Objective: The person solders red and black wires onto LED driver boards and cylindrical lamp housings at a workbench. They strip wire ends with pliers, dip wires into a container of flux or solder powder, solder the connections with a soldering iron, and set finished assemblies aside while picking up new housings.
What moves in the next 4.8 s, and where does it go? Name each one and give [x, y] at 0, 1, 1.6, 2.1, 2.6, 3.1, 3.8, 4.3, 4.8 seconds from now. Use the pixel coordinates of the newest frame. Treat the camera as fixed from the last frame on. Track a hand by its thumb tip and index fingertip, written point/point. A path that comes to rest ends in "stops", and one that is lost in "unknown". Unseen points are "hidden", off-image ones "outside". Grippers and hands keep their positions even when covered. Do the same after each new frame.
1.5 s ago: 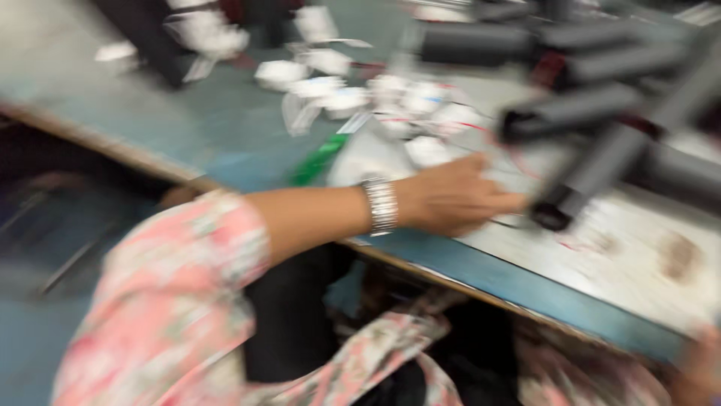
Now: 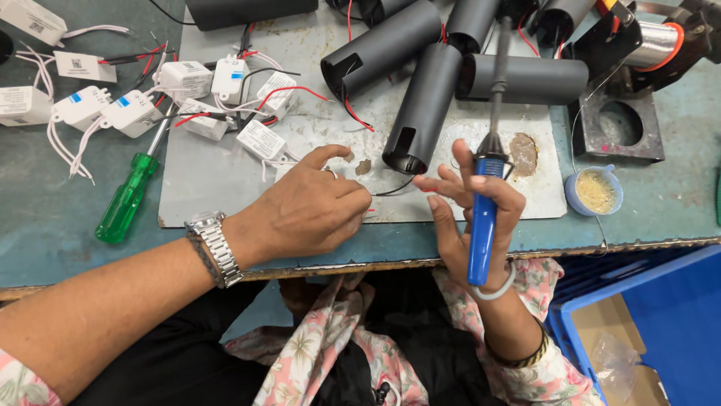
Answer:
blue soldering iron: [490, 164] [459, 163] [456, 158] [474, 162] [579, 219] [595, 238] [527, 295] stops
white LED driver with wires: [287, 173] [287, 179] [308, 192] stops
left hand: [359, 216]/[354, 209] [362, 219]/[357, 211] [379, 238]/[376, 230] [377, 244]/[381, 225] [377, 238]/[383, 222] stops
right hand: [432, 200]/[474, 183] [413, 216]/[445, 177] [407, 209]/[441, 173] [422, 203]/[461, 168] [556, 239]/[587, 224] [593, 284]/[620, 241] [521, 285]/[521, 272] [508, 279]/[509, 264] [503, 278]/[507, 263]

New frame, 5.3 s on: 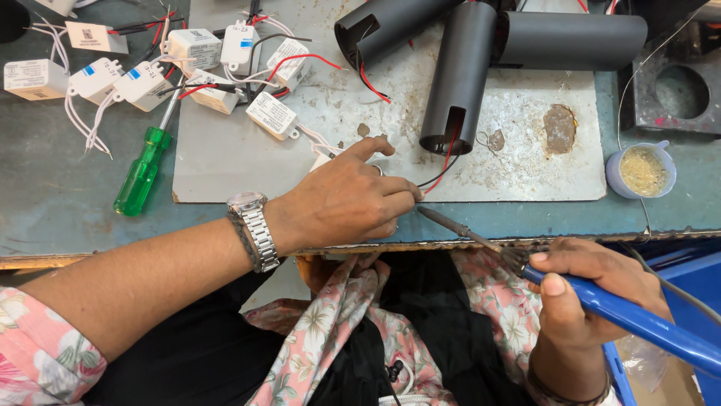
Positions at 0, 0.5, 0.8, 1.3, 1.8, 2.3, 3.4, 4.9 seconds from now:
blue soldering iron: [560, 284] [557, 285] [567, 275] [638, 248] [646, 224] [643, 213] [657, 165] [574, 248]
white LED driver with wires: [322, 164] [322, 163] [322, 163] [328, 158] [328, 156] [329, 156] [332, 154] [336, 154]
right hand: [545, 268]/[552, 254] [542, 268]/[547, 256] [569, 269]/[593, 257] [651, 236]/[639, 231] [636, 205]/[622, 201] [630, 192]/[622, 187] [645, 145]/[627, 149] [554, 228]/[547, 221]

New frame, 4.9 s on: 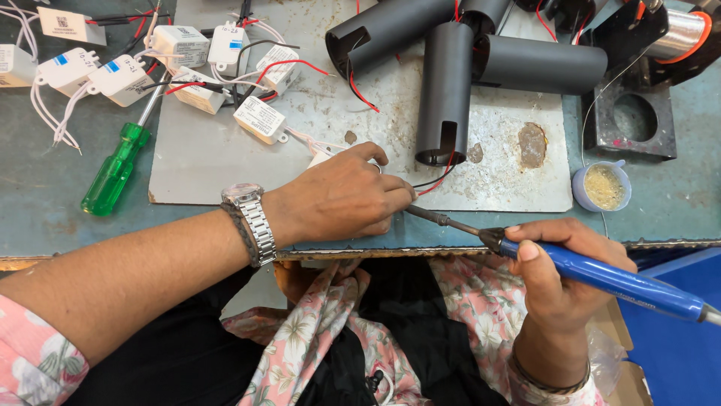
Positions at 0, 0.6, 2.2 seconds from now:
right hand: [529, 237]/[522, 231] [543, 239]/[535, 233] unknown

